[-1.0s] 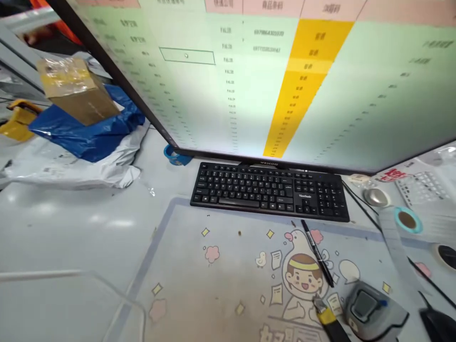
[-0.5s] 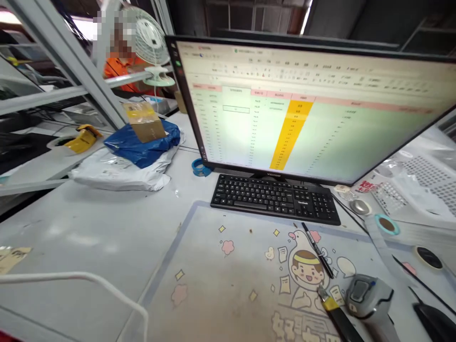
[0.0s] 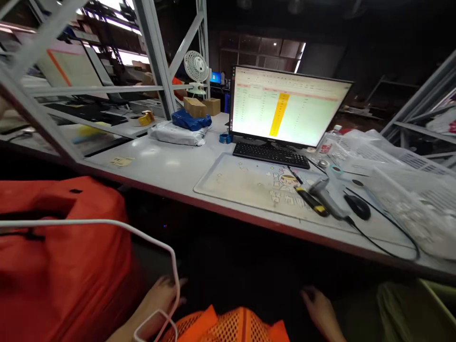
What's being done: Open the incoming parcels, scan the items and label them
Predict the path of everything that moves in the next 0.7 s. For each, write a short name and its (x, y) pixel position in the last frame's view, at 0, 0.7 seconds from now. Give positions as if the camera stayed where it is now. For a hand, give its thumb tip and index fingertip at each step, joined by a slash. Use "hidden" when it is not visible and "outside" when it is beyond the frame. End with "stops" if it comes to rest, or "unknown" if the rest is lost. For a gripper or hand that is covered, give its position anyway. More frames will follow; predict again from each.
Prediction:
left hand: (189, 283)/(189, 272) (166, 319)/(178, 312)

